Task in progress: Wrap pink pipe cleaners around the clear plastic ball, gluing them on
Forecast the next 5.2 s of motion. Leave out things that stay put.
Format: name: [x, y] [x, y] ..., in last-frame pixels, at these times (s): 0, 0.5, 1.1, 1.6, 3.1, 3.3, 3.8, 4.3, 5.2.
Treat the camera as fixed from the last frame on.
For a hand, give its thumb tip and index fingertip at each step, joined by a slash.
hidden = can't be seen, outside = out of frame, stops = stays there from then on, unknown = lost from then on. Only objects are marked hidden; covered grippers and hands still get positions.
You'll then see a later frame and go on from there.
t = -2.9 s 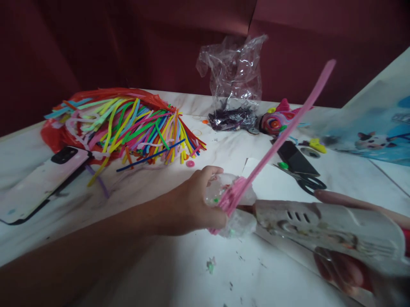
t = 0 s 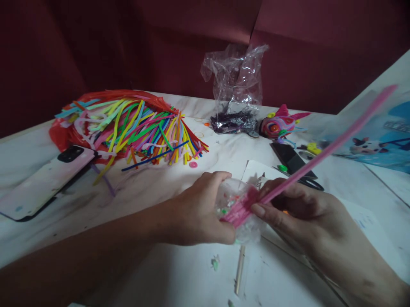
clear plastic ball: [238, 211] [239, 210] [243, 211] [252, 217] [260, 222] [257, 222] [256, 222] [247, 218] [242, 209]
pink pipe cleaners: [301, 171] [305, 168] [262, 182] [278, 187] [286, 190] [285, 190] [294, 189] [308, 185] [282, 176]
left hand: [236, 235]/[230, 177] [236, 233]/[232, 178] [238, 236]/[234, 179] [256, 243]/[245, 177] [270, 232]/[257, 190] [276, 227]/[255, 190] [269, 243]/[253, 193] [254, 237]/[234, 175] [242, 225]/[245, 181]
right hand: [252, 205]/[251, 204] [253, 200]/[253, 193] [250, 201]/[242, 180] [268, 207]/[254, 185] [275, 218]/[258, 186] [274, 219]/[257, 186] [271, 219]/[255, 185] [272, 209]/[268, 206] [296, 188]/[297, 192]

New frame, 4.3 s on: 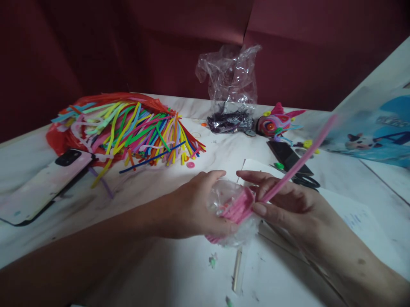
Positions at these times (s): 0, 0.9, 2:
clear plastic ball: [233, 213] [226, 205] [222, 199]
pink pipe cleaners: [285, 179] [262, 172] [255, 161]
left hand: [237, 230]/[222, 173] [225, 219]/[231, 178] [220, 213]/[219, 167]
right hand: [252, 203]/[250, 201] [274, 183]/[278, 187] [259, 194]/[269, 214]

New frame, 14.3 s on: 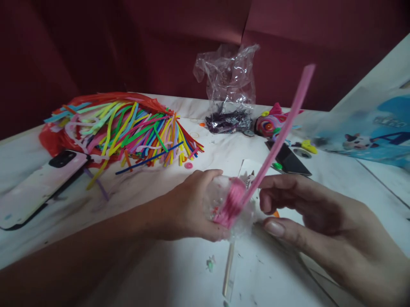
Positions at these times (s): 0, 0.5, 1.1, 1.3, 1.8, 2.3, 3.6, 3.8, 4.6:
clear plastic ball: [231, 208] [217, 212] [217, 212] [217, 213] [216, 215] [216, 217] [220, 222] [219, 216] [215, 214]
pink pipe cleaners: [269, 162] [266, 175] [264, 173] [263, 173] [256, 176] [247, 181] [252, 184] stops
left hand: [230, 240]/[219, 173] [215, 244]/[213, 181] [215, 244]/[215, 185] [213, 243]/[216, 187] [215, 248]/[219, 187] [216, 251]/[221, 189] [228, 242]/[223, 191] [226, 241]/[218, 178] [218, 249]/[215, 183]
right hand: [265, 212]/[259, 195] [227, 205]/[230, 202] [229, 202]/[231, 202] [226, 201]/[229, 200] [226, 204]/[228, 197] [225, 206]/[218, 189] [228, 211]/[222, 201] [232, 206]/[224, 191] [230, 203]/[225, 189]

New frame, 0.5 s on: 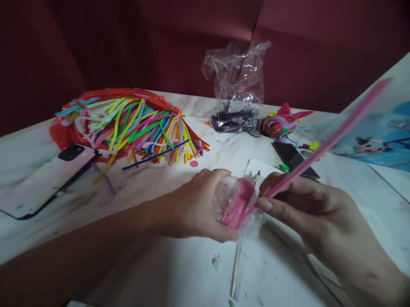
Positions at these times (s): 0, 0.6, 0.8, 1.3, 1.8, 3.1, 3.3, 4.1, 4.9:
clear plastic ball: [238, 208] [239, 208] [238, 208] [239, 211] [240, 212] [246, 218] [244, 212] [238, 210] [242, 210]
pink pipe cleaners: [298, 171] [294, 168] [294, 168] [285, 171] [275, 177] [281, 180] [278, 184] [278, 183] [273, 191]
left hand: [238, 239]/[232, 177] [239, 240]/[234, 181] [236, 239]/[235, 182] [239, 244]/[239, 183] [242, 246]/[241, 185] [257, 238]/[245, 186] [254, 236]/[238, 173] [246, 244]/[234, 179] [248, 252]/[247, 180]
right hand: [256, 200]/[255, 198] [256, 197]/[255, 198] [253, 196]/[253, 196] [253, 199]/[251, 193] [255, 201]/[241, 184] [258, 206]/[246, 196] [260, 201]/[247, 186] [256, 198]/[246, 185] [261, 205]/[242, 182]

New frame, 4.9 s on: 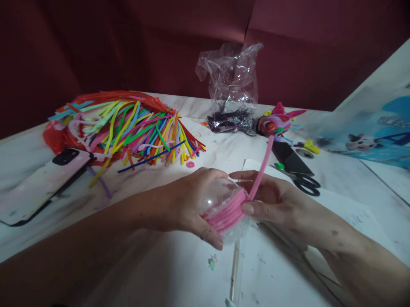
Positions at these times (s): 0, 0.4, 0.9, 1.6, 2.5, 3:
clear plastic ball: [225, 211] [223, 213] [222, 213] [223, 208] [223, 203] [221, 201]
left hand: [227, 252]/[231, 181] [236, 240]/[225, 183] [241, 235]/[227, 181] [238, 231]/[223, 176] [230, 226]/[224, 173] [226, 224]/[222, 170]
right hand: [240, 205]/[228, 183] [237, 212]/[227, 187] [234, 210]/[224, 186] [233, 212]/[229, 180] [230, 209]/[226, 178] [229, 206]/[226, 179]

